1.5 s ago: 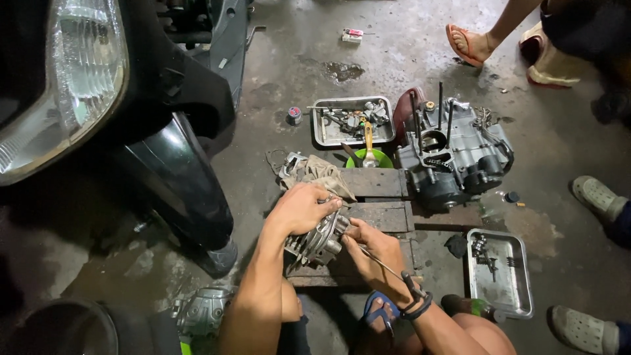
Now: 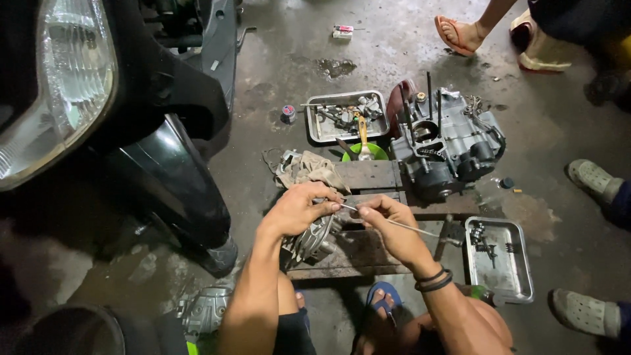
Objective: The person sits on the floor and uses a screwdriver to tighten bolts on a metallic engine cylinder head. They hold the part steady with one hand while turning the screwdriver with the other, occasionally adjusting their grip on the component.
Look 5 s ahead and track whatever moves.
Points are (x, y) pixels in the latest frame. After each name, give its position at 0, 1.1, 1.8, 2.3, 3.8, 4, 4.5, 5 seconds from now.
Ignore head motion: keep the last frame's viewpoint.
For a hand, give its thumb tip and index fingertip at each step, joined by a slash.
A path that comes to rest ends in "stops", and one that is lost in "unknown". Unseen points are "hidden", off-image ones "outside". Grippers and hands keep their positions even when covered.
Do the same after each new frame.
finned metal cylinder head: (314, 235) (309, 227) (314, 220) stops
T-handle screwdriver: (409, 228) (451, 191) (424, 233) (423, 233) (420, 230) (418, 231) (419, 231) (414, 227)
left hand: (337, 203)/(341, 205) (327, 202)/(328, 186) (331, 179)/(330, 186) (335, 177)/(321, 197) (333, 178)/(322, 192) (332, 177)/(325, 190) stops
right hand: (361, 211)/(361, 213) (464, 190)/(468, 168) (354, 209)/(353, 212) (358, 219)/(355, 220) (352, 214)/(349, 213) (352, 215)/(349, 215) (354, 210)/(347, 209) (351, 212)/(343, 210)

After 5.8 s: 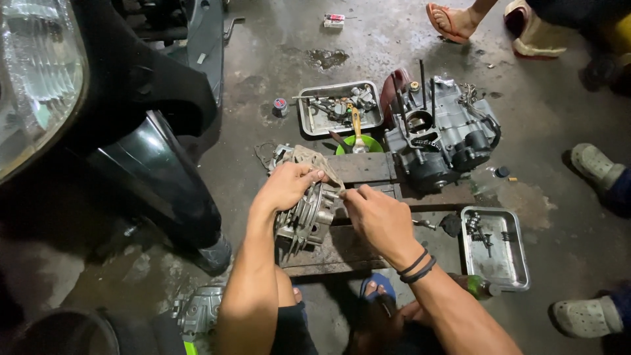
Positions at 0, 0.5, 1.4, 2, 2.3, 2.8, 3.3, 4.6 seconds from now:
T-handle screwdriver: (416, 222) (422, 228) (420, 227) (421, 230) (422, 226) (424, 207) (431, 206) (399, 231)
left hand: (321, 175)/(318, 186) (319, 175)/(311, 193) (316, 188)/(322, 186) (316, 186)/(322, 184) (316, 186)/(322, 184) (317, 186)/(323, 181) (316, 187)/(324, 180) (288, 161)/(287, 171)
right hand: (349, 201)/(349, 199) (356, 214)/(353, 212) (352, 223)/(350, 218) (351, 217)/(350, 216) (353, 218)/(352, 216) (366, 219)/(361, 217) (349, 214)/(370, 213) (326, 236)/(336, 222)

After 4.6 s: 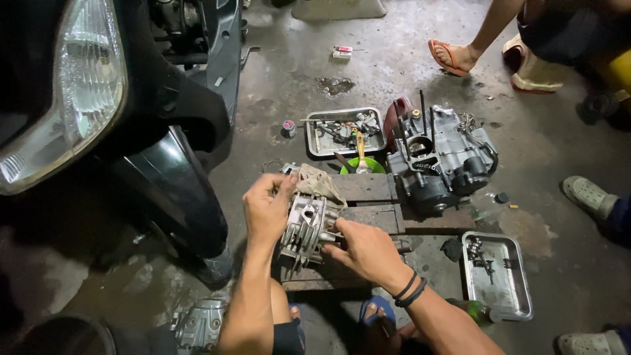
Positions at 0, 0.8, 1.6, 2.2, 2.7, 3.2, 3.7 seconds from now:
finned metal cylinder head: (309, 228) (322, 226) (328, 225) (317, 232) stops
T-handle screwdriver: (400, 248) (406, 245) (417, 241) (426, 239) (418, 240) (422, 234) (419, 230)
left hand: (297, 177)/(295, 186) (338, 208)/(328, 183) (346, 223)/(328, 225) (325, 195)/(320, 182) (331, 201)/(323, 183) stops
right hand: (329, 250)/(339, 237) (334, 248)/(344, 233) (338, 240)/(345, 224) (357, 216)/(355, 210) (352, 225)/(350, 226) (353, 219)/(352, 219) (352, 221)/(349, 220)

